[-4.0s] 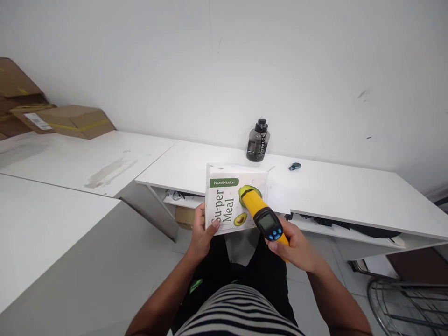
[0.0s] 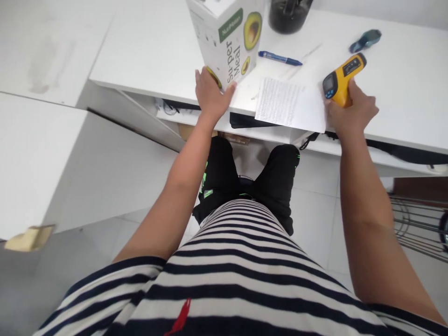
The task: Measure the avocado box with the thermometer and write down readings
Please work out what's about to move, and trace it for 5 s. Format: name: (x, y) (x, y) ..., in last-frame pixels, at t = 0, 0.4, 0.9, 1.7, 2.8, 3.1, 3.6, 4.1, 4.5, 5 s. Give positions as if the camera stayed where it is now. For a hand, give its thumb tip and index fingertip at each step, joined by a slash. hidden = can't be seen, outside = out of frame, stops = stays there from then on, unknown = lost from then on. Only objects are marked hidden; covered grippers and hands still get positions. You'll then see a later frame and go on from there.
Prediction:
white avocado Super Meal box: (227, 41) (227, 13) outside stops
yellow infrared thermometer: (342, 79) (343, 69) (339, 72) (340, 62) (348, 60) stops
blue pen: (280, 59) (280, 59) (280, 59) (280, 59) (294, 31) (332, 89) (336, 80) stops
left hand: (223, 66)/(213, 67) (233, 64)/(203, 52) (228, 56)/(202, 50) (225, 55)/(202, 49) (226, 64)/(201, 52) stops
right hand: (339, 96)/(353, 82) (329, 90)/(351, 72) (333, 89)/(350, 74) (328, 83)/(347, 68) (300, 47)/(300, 51) (314, 64)/(303, 82) (318, 73)/(316, 85) (311, 75)/(311, 88) stops

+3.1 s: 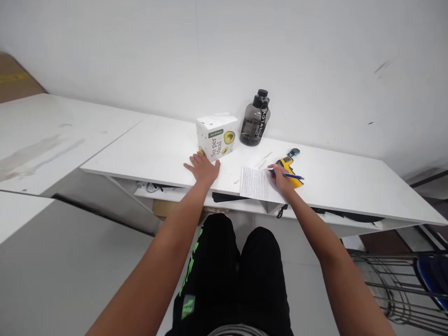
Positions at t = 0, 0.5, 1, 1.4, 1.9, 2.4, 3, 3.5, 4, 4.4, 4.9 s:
blue pen: (288, 175) (289, 169) (286, 169) (287, 170) (287, 169) (287, 168) (288, 168) (291, 170) (268, 175) (263, 175) (263, 175)
right hand: (273, 163)/(269, 170) (277, 166)/(278, 173) (273, 167)/(275, 174) (274, 167)/(275, 174) (274, 168)/(277, 174) (274, 168)/(277, 173) (275, 168)/(277, 173) (279, 161)/(276, 170) (269, 170)/(265, 163) (277, 166)/(274, 158) (279, 170)/(289, 164)

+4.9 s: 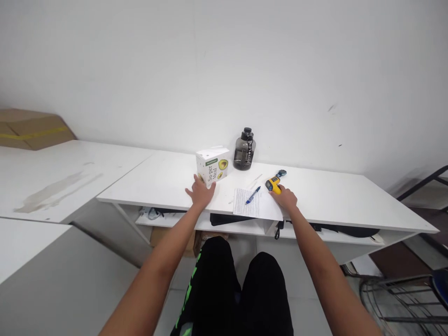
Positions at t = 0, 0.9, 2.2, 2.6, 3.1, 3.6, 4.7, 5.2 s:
white avocado Super Meal box: (213, 165) (201, 231) (217, 257) (212, 251) (213, 270) (206, 244) (226, 173) (227, 173)
yellow infrared thermometer: (274, 185) (287, 213) (247, 293) (254, 278) (271, 251) (281, 236) (286, 194) (286, 194)
blue pen: (253, 195) (253, 195) (253, 195) (253, 195) (253, 195) (253, 195) (253, 195) (258, 175)
left hand: (213, 183)/(194, 174) (187, 221)/(187, 219) (202, 278)/(193, 249) (201, 266)/(187, 251) (204, 286)/(188, 273) (199, 267)/(180, 249) (229, 188)/(211, 178) (230, 188)/(211, 178)
right hand: (270, 190)/(279, 185) (281, 223)/(282, 218) (258, 319)/(246, 283) (251, 302)/(252, 270) (257, 262)/(263, 265) (275, 252)/(282, 233) (265, 193)/(258, 185) (261, 182)/(260, 181)

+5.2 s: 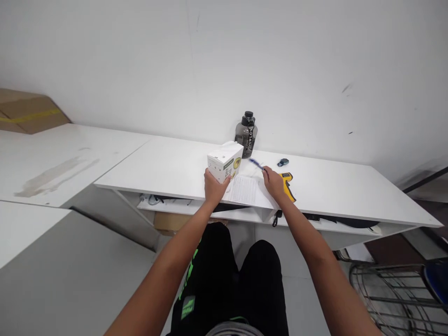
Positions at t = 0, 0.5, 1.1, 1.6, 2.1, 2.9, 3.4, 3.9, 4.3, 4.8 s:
blue pen: (258, 165) (265, 172) (273, 180) (274, 180) (275, 180) (276, 181) (276, 182) (255, 185) stops

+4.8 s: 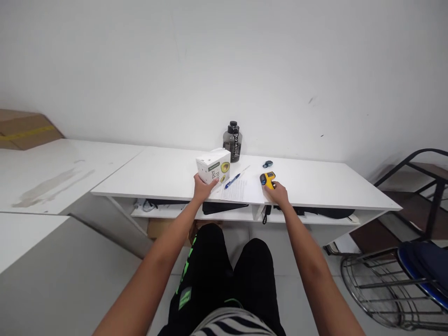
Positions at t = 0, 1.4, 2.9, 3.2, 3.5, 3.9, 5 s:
white avocado Super Meal box: (214, 168) (200, 185) hidden hidden (197, 182) (198, 178) (204, 160)
yellow infrared thermometer: (268, 181) (241, 227) (240, 227) (241, 228) (241, 222) (242, 218) (269, 180)
left hand: (216, 179)/(201, 174) (207, 213)/(188, 189) unknown
right hand: (261, 185)/(266, 186) (242, 241)/(234, 243) (237, 253)/(232, 246) (235, 251)/(232, 250) (244, 242)/(235, 238) (244, 225)/(239, 215) (267, 185)/(274, 180)

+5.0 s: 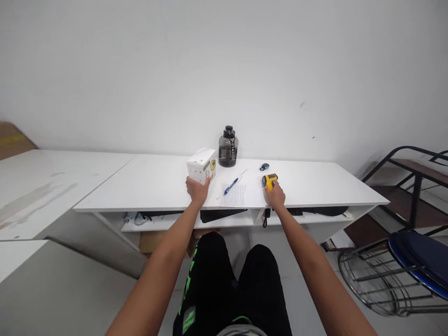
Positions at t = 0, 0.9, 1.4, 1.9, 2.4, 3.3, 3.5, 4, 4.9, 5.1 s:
yellow infrared thermometer: (270, 182) (262, 175) stops
blue pen: (231, 186) (231, 186) (222, 182) (234, 176) stops
right hand: (267, 187)/(274, 182) (262, 181)/(264, 171) (234, 181)/(230, 181) (236, 180)/(236, 179) (236, 177)/(237, 183) (237, 180)/(240, 186) (237, 180)/(240, 186) (237, 180)/(241, 185) (239, 176)/(238, 182) (236, 176)/(235, 179)

